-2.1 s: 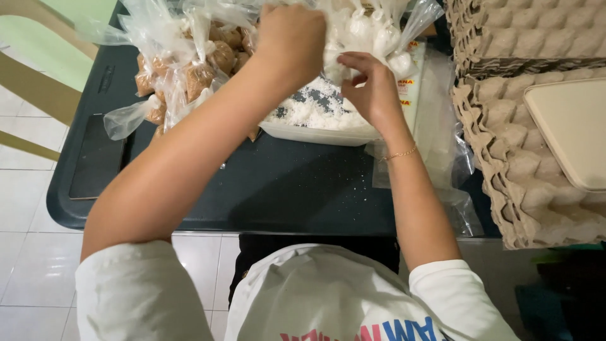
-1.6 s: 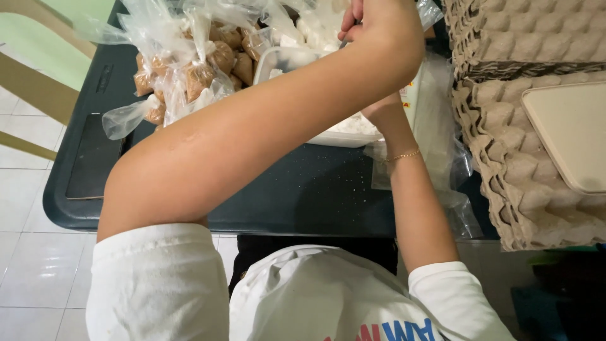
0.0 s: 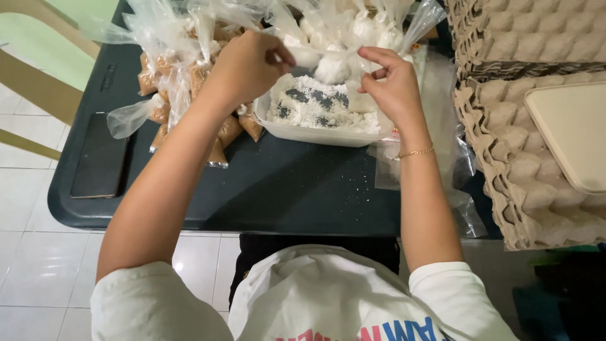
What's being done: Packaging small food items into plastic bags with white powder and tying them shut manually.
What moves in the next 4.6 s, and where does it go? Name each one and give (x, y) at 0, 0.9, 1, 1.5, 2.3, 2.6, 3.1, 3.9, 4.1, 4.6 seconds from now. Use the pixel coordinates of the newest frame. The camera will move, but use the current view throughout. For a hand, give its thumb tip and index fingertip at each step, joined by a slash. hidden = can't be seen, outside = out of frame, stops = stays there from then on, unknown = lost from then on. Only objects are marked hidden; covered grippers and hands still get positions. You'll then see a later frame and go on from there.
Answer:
metal spoon: (309, 65) hidden hidden hidden (277, 107) hidden hidden hidden hidden hidden
small clear plastic bag: (361, 83) (360, 82) (360, 82) (359, 81) (357, 82) (351, 86) (360, 74) (362, 65) (370, 55) (381, 39)
left hand: (281, 65)/(292, 70) (374, 52)/(376, 52) (334, 53)/(338, 53) (264, 51)/(293, 63) (248, 105)/(261, 109) (294, 83)/(336, 63) (342, 42)/(338, 47) (332, 29)/(326, 37) (335, 17)/(329, 26) (357, 47)/(370, 36)
right hand: (361, 76)/(358, 50) (360, 82)/(355, 71) (367, 79)/(364, 70) (373, 70)/(367, 42) (366, 70)/(357, 44) (361, 75)/(350, 49) (377, 39)/(378, 43) (358, 72)/(372, 34) (336, 89)/(336, 71) (348, 76)/(352, 109)

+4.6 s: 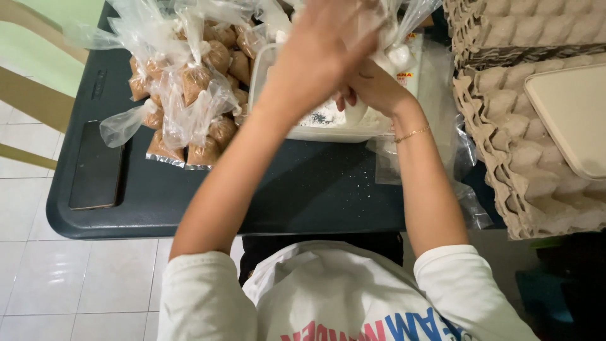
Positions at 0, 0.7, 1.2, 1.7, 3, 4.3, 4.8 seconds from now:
small clear plastic bag: (371, 28) (365, 87) (342, 80) (340, 67) (338, 60) (370, 14) outside
left hand: (347, 38)/(360, 26) (357, 86)/(361, 93) (338, 76)/(343, 72) (350, 67)/(344, 61) (335, 54)/(332, 55) (305, 29)/(306, 20) (295, 26)/(300, 19)
right hand: (339, 69)/(345, 102) (370, 43)/(369, 39) (344, 60)/(340, 55) (350, 58)/(343, 45) (340, 54)/(368, 40) (376, 14)/(377, 12) outside

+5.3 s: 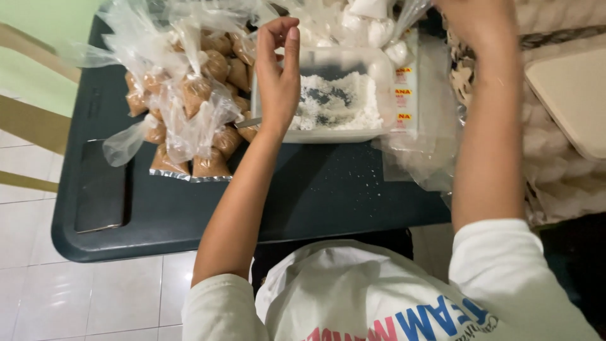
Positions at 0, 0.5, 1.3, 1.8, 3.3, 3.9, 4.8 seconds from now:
small clear plastic bag: hidden (431, 104) (432, 99) (385, 59) (326, 65) (321, 66) (339, 66)
left hand: (293, 36)/(296, 24) (305, 34)/(309, 25) (401, 123)/(401, 104) (382, 86)/(376, 73) (315, 61)/(317, 53) (312, 51)/(304, 42) (336, 60)/(334, 58)
right hand: (431, 3)/outside (422, 109)/(423, 111) (447, 80)/(444, 68) (394, 16)/outside (323, 68)/(327, 52) (327, 69)/(329, 57) (348, 65)/(361, 47)

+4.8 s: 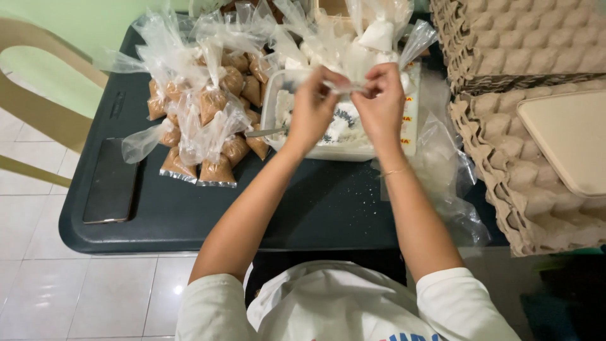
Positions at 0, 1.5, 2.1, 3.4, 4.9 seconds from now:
small clear plastic bag: (347, 93) (340, 94) (317, 89) (385, 89) hidden
left hand: (344, 88)/(343, 86) (321, 91)/(327, 70) (307, 68)/(298, 77) (307, 97)/(322, 101) (362, 109)/(350, 102)
right hand: (355, 93)/(368, 79) (348, 93)/(356, 77) (328, 102)/(321, 104) (398, 72)/(391, 58) (354, 115)/(367, 111)

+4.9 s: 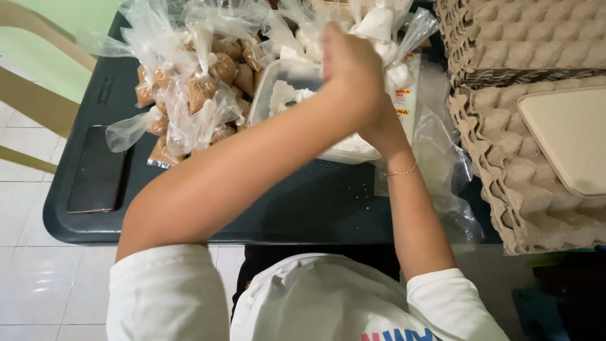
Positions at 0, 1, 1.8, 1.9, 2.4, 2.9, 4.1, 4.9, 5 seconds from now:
metal spoon: hidden (311, 119) (323, 80) (331, 80) (360, 73) (329, 108) (337, 86) (315, 101) (313, 103)
small clear plastic bag: hidden (366, 96) (354, 97) (354, 97) (359, 95) (365, 93) (354, 104) (370, 115) (372, 116)
left hand: (359, 103)/(348, 95) (284, 108)/(301, 121) (297, 70)/(312, 81) (303, 60)/(313, 77) (389, 75)/(370, 84) (309, 99)/(315, 107) (304, 65)/(313, 69) (339, 74)/(345, 73) (324, 80)/(330, 76)
right hand: (352, 108)/(365, 104) (374, 94)/(370, 70) (363, 101)/(360, 76) (362, 102)/(358, 77) (364, 99)/(361, 70) (374, 85)/(371, 58) (358, 102)/(352, 78) (382, 106)/(367, 84) (384, 107)/(368, 85)

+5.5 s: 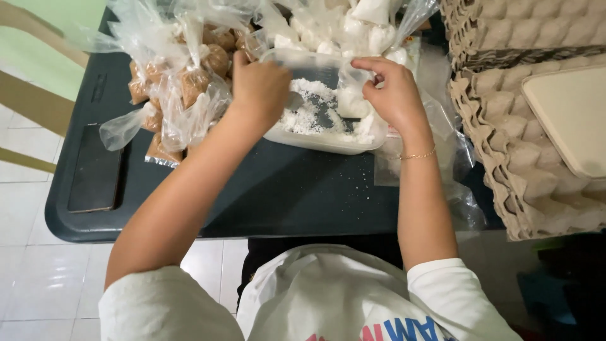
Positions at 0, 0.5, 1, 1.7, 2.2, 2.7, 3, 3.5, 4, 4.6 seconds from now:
metal spoon: (292, 99) (245, 121) stops
small clear plastic bag: (352, 92) (352, 90) (362, 95) (364, 92) (360, 88) (364, 52) (358, 75) (351, 103) (383, 107) (346, 78)
left hand: (271, 88)/(270, 99) (322, 83)/(348, 65) (360, 55)/(345, 56) (375, 37)/(371, 40) (387, 63)/(362, 39) outside (357, 56)/(373, 33) (326, 83)/(313, 94) (347, 96)/(355, 104) (357, 81)/(339, 78)
right hand: (368, 86)/(352, 63) (372, 80)/(349, 57) (389, 52)/(391, 43) (373, 56)/(384, 52) (380, 32)/(394, 24) (331, 94)/(330, 115) (342, 100)/(341, 108) (343, 90)/(344, 88) (382, 70)/(381, 69) (358, 65)/(349, 68)

